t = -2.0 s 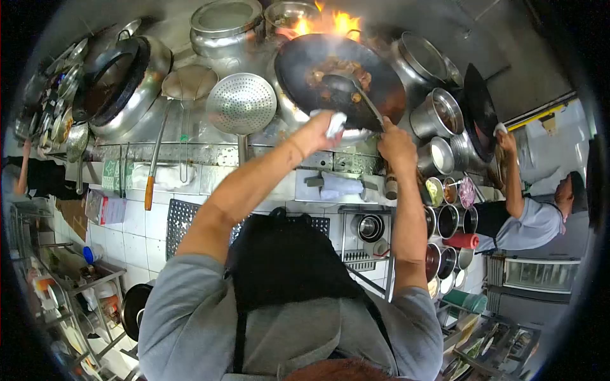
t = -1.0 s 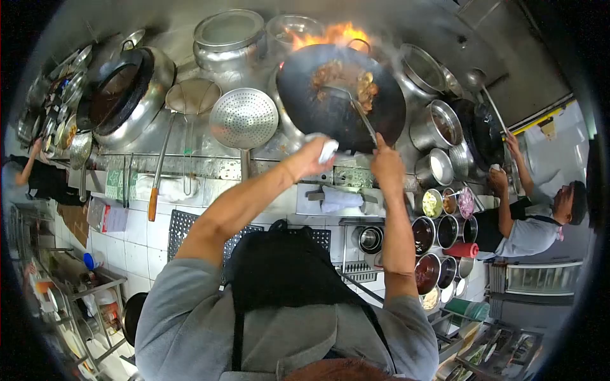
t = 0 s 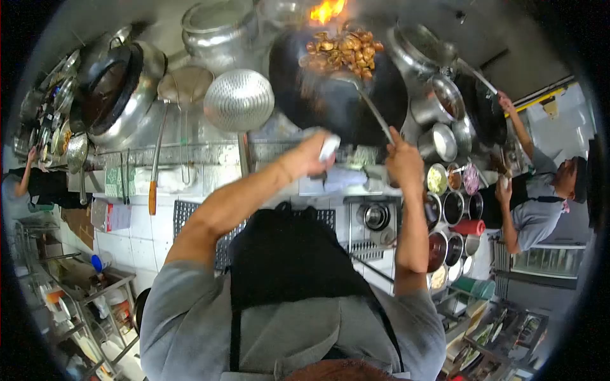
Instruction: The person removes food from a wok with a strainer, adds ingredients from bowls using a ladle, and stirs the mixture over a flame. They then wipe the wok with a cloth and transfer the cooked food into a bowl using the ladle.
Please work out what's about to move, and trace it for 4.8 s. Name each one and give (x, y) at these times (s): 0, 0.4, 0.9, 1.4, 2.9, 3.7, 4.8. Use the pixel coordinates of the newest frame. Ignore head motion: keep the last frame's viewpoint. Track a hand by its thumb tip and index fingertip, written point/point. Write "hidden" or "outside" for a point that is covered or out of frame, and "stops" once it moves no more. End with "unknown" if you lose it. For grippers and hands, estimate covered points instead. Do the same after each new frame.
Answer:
large black wok: (338, 84) (340, 87) (339, 92) (337, 97) (357, 110) (405, 342) (370, 365)
metal ladle with wooden handle: (379, 120) (387, 124) (386, 135) (391, 131) (393, 179) outside outside
small white cloth: (329, 148) (344, 111) (340, 117) (325, 135) (299, 159) (348, 325) (331, 347)
left hand: (330, 134)/(332, 140) (344, 103)/(349, 109) (340, 107)/(346, 111) (329, 122)/(330, 130) (303, 152)/(303, 157) (350, 328)/(345, 330) (332, 349)/(329, 350)
right hand: (391, 149)/(393, 129) (401, 146)/(399, 127) (402, 160)/(400, 139) (386, 141)/(393, 126) (389, 193)/(383, 175) outside outside

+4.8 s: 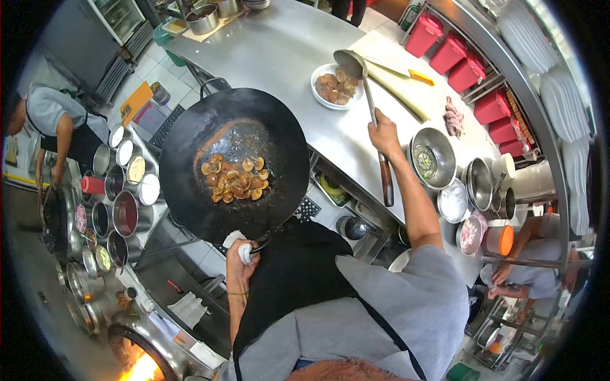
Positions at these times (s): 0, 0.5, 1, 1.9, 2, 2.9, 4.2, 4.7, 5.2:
large black wok: (234, 165) (229, 184) (224, 192) (243, 176) (247, 165) (250, 165) (241, 211) (241, 188) (235, 190)
metal ladle with wooden handle: (374, 118) (365, 131) (300, 219) (289, 219) (308, 199) (370, 119) (261, 239) (357, 134) (359, 131)
small white cloth: (241, 248) (239, 258) (238, 258) (234, 251) (236, 243) (241, 236) (235, 264) (233, 258) (237, 254)
left hand: (244, 240)/(247, 242) (243, 251)/(245, 252) (242, 252)/(241, 252) (239, 244)/(239, 247) (242, 236)/(242, 239) (246, 229)/(247, 232) (237, 257)/(238, 260) (238, 251)/(240, 254) (239, 246)/(241, 249)
right hand: (372, 123)/(374, 112) (360, 146)/(361, 132) (295, 226)/(299, 225) (295, 218)/(294, 221) (316, 200)/(304, 200) (368, 122)/(371, 108) (270, 245)/(267, 244) (350, 134)/(354, 121) (355, 146)/(359, 133)

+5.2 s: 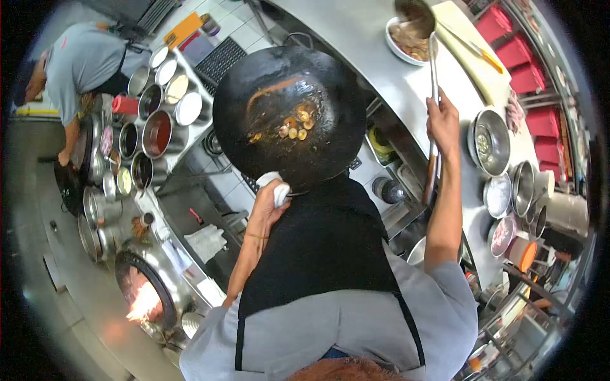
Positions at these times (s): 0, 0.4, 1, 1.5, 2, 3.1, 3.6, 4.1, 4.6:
large black wok: (290, 118) (282, 125) (286, 138) (284, 122) (294, 137) (282, 132) (296, 127) (291, 118) (306, 130)
metal ladle with wooden handle: (435, 88) (345, 144) (309, 176) (350, 146) (325, 174) (346, 149) (316, 162) (350, 154) (356, 130)
small white cloth: (276, 189) (276, 184) (273, 194) (272, 179) (280, 188) (266, 186) (275, 173) (268, 169) (274, 182)
left hand: (281, 181)/(282, 184) (280, 176)/(281, 180) (278, 186)/(278, 189) (277, 172)/(277, 175) (284, 180)/(284, 182) (269, 178)/(270, 182) (279, 168)/(279, 171) (273, 162)/(274, 166) (277, 172)/(278, 178)
right hand: (430, 101)/(433, 91) (341, 146)/(342, 139) (323, 185)/(318, 183) (348, 152)/(346, 147) (338, 182)/(332, 183) (343, 154)/(342, 156) (327, 168)/(323, 171) (350, 161)/(347, 161) (370, 143)/(353, 135)

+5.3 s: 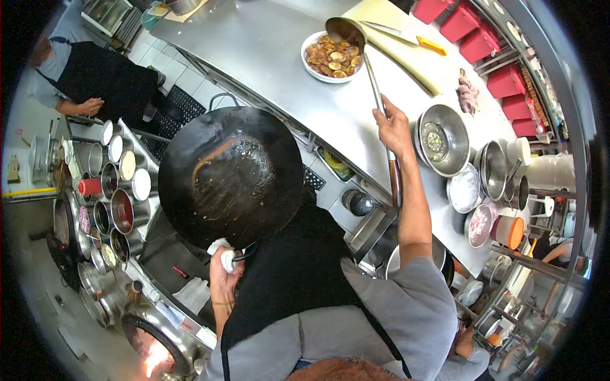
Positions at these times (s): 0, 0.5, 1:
large black wok: (231, 177) (209, 182) (137, 257)
metal ladle with wooden handle: (379, 101) (374, 97) (331, 150)
small white cloth: (225, 256) (207, 279) (185, 323)
left hand: (226, 247)/(230, 251) (208, 271)/(209, 272) (181, 317)/(186, 317)
right hand: (376, 112)/(382, 98) (367, 114)/(374, 95) (324, 128)/(324, 114)

